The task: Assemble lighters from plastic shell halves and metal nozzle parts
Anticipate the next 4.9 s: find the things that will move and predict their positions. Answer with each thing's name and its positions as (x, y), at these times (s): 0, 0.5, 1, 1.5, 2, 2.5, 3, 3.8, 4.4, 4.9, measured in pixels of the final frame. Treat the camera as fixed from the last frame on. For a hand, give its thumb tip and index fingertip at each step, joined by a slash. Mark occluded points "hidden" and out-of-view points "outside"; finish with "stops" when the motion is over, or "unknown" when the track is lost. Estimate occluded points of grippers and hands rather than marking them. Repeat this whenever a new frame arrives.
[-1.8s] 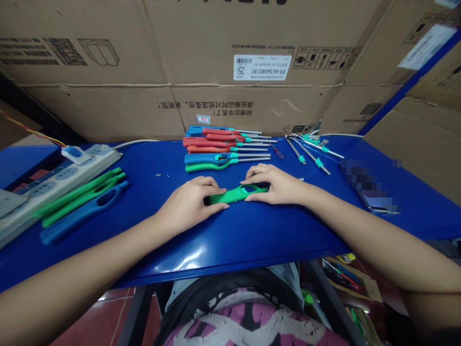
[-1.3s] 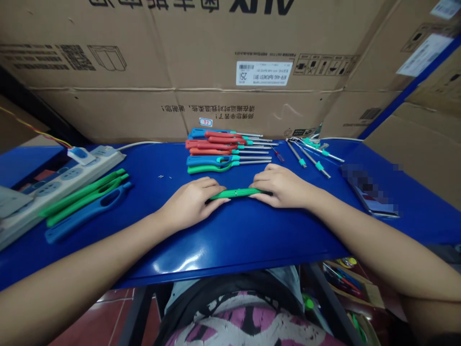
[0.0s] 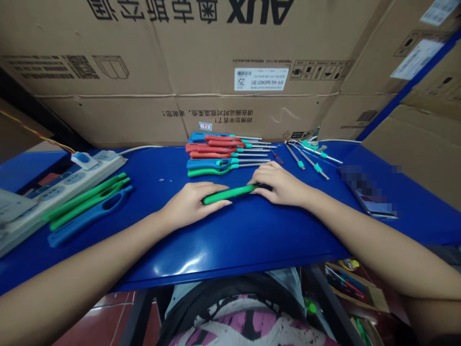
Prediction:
green lighter with metal nozzle: (234, 192) (233, 179) (234, 184) (232, 187) (235, 191) (240, 195) (245, 197) stops
small red-handled screwdriver: (277, 157) (277, 157) (277, 157) (277, 157) (277, 157) (280, 154) (277, 141) (194, 153) (219, 150) (220, 150)
left hand: (228, 203)/(230, 190) (219, 190)/(222, 181) (221, 193)/(225, 185) (224, 193)/(220, 198) (226, 202)/(230, 194) (226, 206)/(230, 190) (223, 208)/(228, 197) (230, 204)/(233, 192) (216, 177)/(214, 171) (218, 180)/(215, 178)
right hand: (252, 191)/(251, 189) (259, 181)/(254, 167) (258, 182)/(255, 181) (255, 187)/(253, 186) (254, 191)/(254, 189) (275, 159)/(275, 151) (275, 138)/(269, 140) (207, 138)/(210, 147) (229, 116)/(232, 133) (226, 121)/(230, 136)

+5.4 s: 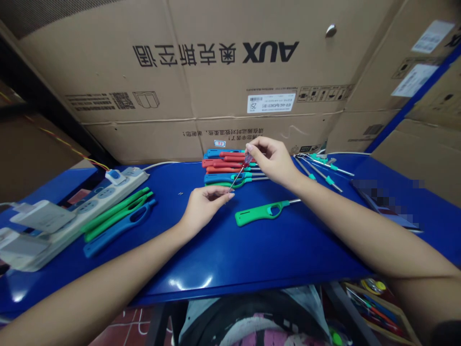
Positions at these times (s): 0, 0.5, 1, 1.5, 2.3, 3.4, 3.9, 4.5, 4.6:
right hand: (245, 146)/(246, 155) (248, 140)/(250, 151) (255, 130)/(256, 146) (254, 130)/(256, 145) (253, 132)/(255, 148) (250, 138)/(246, 142) (251, 137)/(247, 145) stops

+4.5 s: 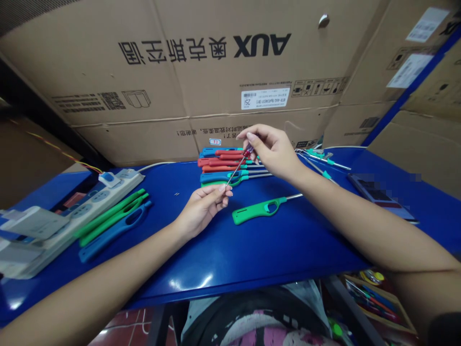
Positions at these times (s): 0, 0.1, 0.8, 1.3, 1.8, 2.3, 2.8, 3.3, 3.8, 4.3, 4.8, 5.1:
small red-handled screwdriver: (241, 161) (241, 162) (241, 162) (238, 179) (236, 187) (235, 192) (235, 192) (235, 193) (236, 196) (236, 194) (238, 197) (238, 202)
left hand: (228, 187)/(230, 189) (228, 187)/(230, 189) (233, 192)/(234, 194) (243, 213)/(242, 212) (243, 220)/(243, 215) stops
right hand: (245, 132)/(240, 140) (245, 132)/(240, 141) (237, 150)/(233, 140) (234, 174)/(225, 166) (233, 184)/(224, 179) (227, 190)/(222, 178) (231, 182)/(221, 179) (233, 186)/(223, 186) (231, 192)/(225, 192) (231, 189)/(227, 188) (234, 190)/(221, 193) (229, 193)/(226, 189)

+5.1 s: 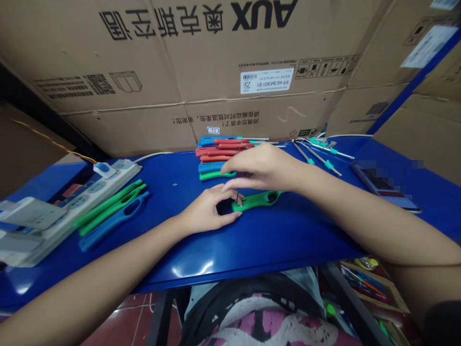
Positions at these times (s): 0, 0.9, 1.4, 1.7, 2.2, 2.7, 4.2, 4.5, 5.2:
green lighter with metal nozzle: (260, 200) (260, 200) (260, 200) (248, 203) (258, 201) (258, 201) (258, 200) (254, 203) (247, 205)
right hand: (226, 183)/(223, 178) (232, 181)/(237, 179) (228, 185)/(236, 179) (231, 187)/(213, 185) (222, 190)/(226, 184) (225, 187)/(226, 180) (228, 185)/(230, 181) (232, 184)/(216, 183) (232, 184)/(232, 183)

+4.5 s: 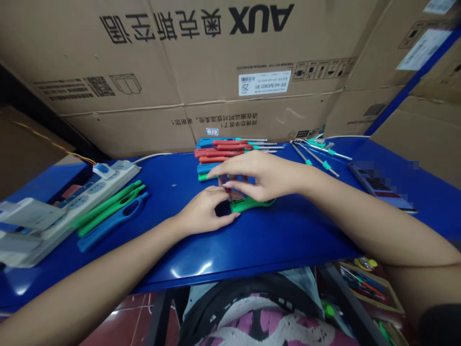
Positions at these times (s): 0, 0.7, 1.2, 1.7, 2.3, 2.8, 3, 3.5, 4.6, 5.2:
green lighter with metal nozzle: (252, 204) (245, 205) (254, 203) (253, 204) (249, 204) (244, 205) (244, 205) (237, 215) (236, 133) (234, 138)
small red-handled screwdriver: (231, 184) (233, 191) (234, 195) (235, 199) (233, 197) (233, 193) (233, 197) hidden (294, 155) (293, 160)
left hand: (238, 213)/(235, 206) (238, 213)/(238, 204) (238, 213)/(241, 203) (237, 213)/(241, 203) (237, 213)/(240, 205) (238, 212)/(240, 206) (239, 212)/(238, 208) (239, 215)/(242, 208) (212, 137)/(217, 134) (200, 140)/(201, 137)
right hand: (230, 185)/(214, 184) (230, 185)/(230, 184) (224, 185)/(233, 178) (224, 189)/(233, 179) (225, 189)/(226, 188) (228, 180)/(233, 178) (230, 186)/(234, 184) (224, 195)/(237, 194) (298, 155)/(301, 159) (290, 166)/(294, 167)

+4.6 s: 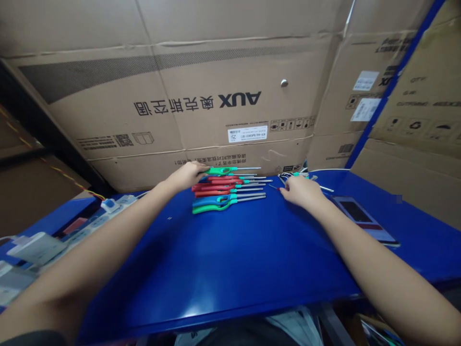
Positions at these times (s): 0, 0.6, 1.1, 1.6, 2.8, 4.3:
green plastic shell half: hidden hidden (116, 236) hidden (245, 228) (231, 228)
green plastic shell half: hidden hidden (118, 237) hidden (245, 225) (231, 225)
left hand: (207, 175)/(212, 172) (196, 178)/(199, 175) (118, 250)/(117, 229) unknown
right hand: (283, 189)/(287, 192) (277, 199)/(282, 199) (275, 195)/(279, 192) (274, 197)/(278, 196) (254, 231)/(252, 222) (243, 236)/(246, 219)

